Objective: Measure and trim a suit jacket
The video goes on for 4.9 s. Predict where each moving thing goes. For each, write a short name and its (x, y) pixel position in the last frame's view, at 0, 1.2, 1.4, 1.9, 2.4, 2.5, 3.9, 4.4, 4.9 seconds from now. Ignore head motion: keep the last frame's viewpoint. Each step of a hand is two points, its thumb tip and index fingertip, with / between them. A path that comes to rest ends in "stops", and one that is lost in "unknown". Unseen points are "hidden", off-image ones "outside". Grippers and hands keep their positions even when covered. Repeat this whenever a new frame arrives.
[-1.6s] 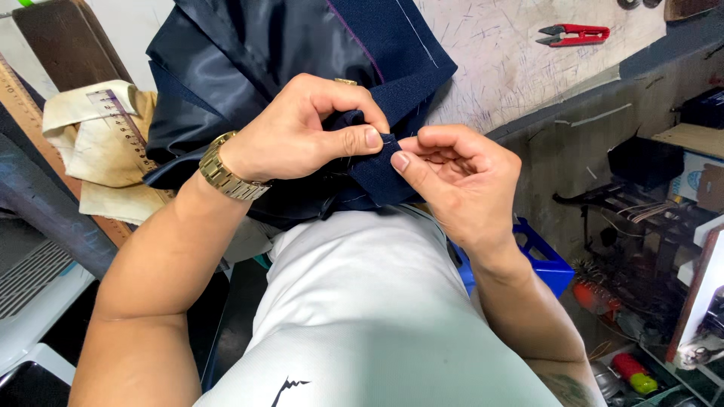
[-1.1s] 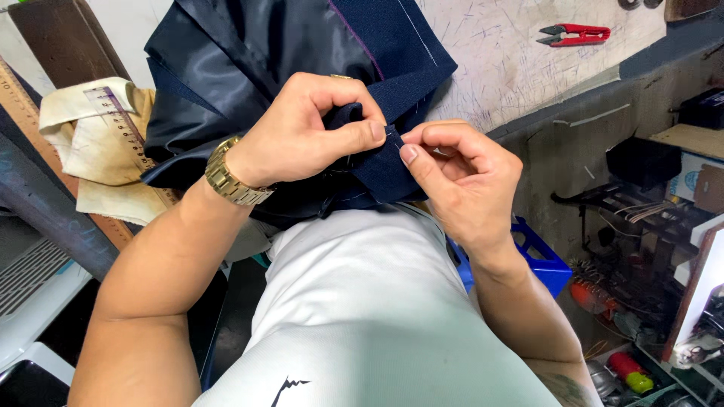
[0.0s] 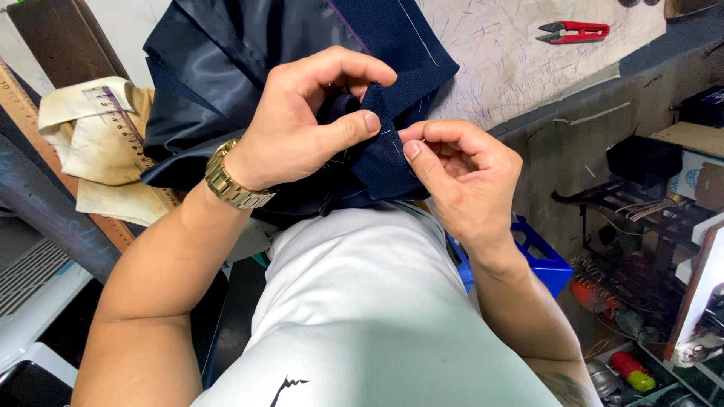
navy suit jacket: (305, 79) (297, 124) (310, 135) (339, 121) (339, 103) (334, 98) (323, 108) stops
left hand: (380, 119)/(388, 78) (340, 146)/(360, 124) (332, 195)/(336, 157) (397, 147)/(391, 142) (378, 141)/(365, 154) (370, 142)/(353, 161) (358, 145)/(357, 157) (362, 145)/(356, 162) (362, 143)/(360, 155)
right hand: (409, 142)/(413, 139) (379, 141)/(374, 66) (370, 118)/(380, 114) (399, 151)/(404, 128) (390, 130)/(401, 115) (385, 126)/(390, 110) (394, 133)/(396, 103) (389, 138)/(396, 107) (388, 139)/(393, 102)

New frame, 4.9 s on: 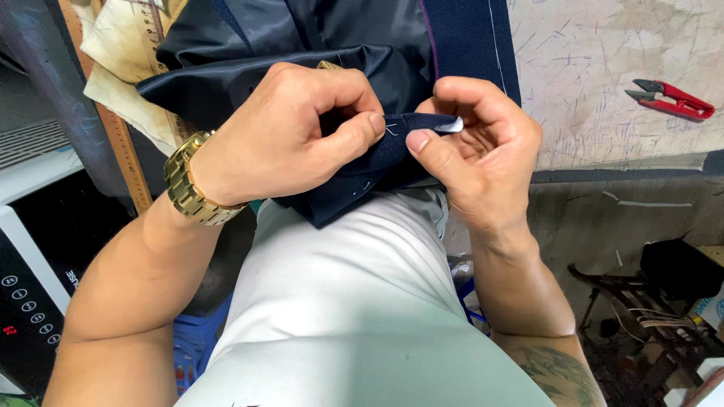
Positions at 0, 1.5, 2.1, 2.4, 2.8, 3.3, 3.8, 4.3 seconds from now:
navy suit jacket: (351, 68) (351, 65) (348, 63) (349, 63) (348, 70) (332, 85) (326, 98) (308, 93)
left hand: (378, 121)/(372, 135) (374, 107)/(385, 112) (378, 118)/(371, 123) (376, 115)/(370, 127) (351, 155)/(354, 145) (346, 181)/(332, 203) (345, 209)/(347, 214) (329, 161)/(326, 165)
right hand: (413, 131)/(435, 92) (413, 130)/(439, 105) (409, 129)/(429, 121) (408, 134)/(417, 136) (399, 158)/(430, 121) (405, 206)/(426, 190) (388, 213)/(404, 202) (370, 170)/(379, 162)

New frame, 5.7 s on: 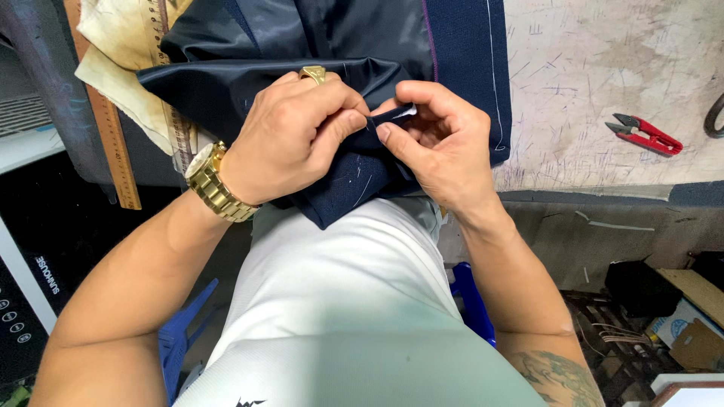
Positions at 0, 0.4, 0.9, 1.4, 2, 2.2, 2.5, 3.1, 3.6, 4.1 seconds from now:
navy suit jacket: (345, 74) (341, 73) (341, 75) (346, 79) outside outside outside outside outside outside
left hand: (357, 111)/(358, 119) (351, 116)/(346, 124) (351, 116)/(347, 128) (341, 153)/(325, 116) unknown
right hand: (379, 129)/(394, 96) (378, 124)/(388, 93) (383, 131)/(389, 112) (412, 113)/(417, 110) (198, 20)/outside outside outside outside outside outside

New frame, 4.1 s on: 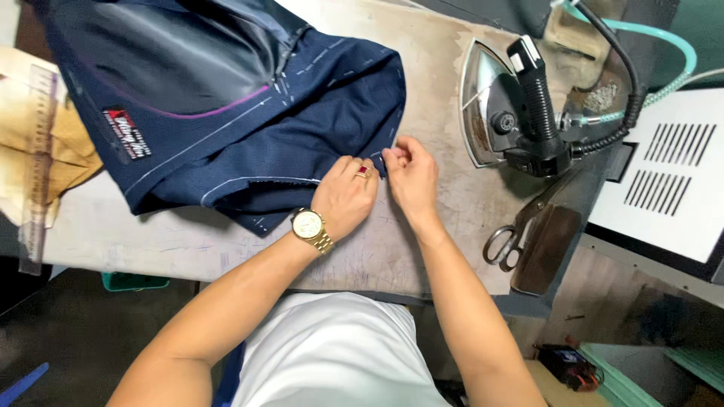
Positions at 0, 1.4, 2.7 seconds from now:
navy suit jacket: (232, 113) (233, 97) (237, 97)
left hand: (378, 180)/(376, 172) (68, 91)/(20, 55) outside
right hand: (387, 154)/(397, 142) (353, 228)/(370, 213) (352, 226)/(367, 213)

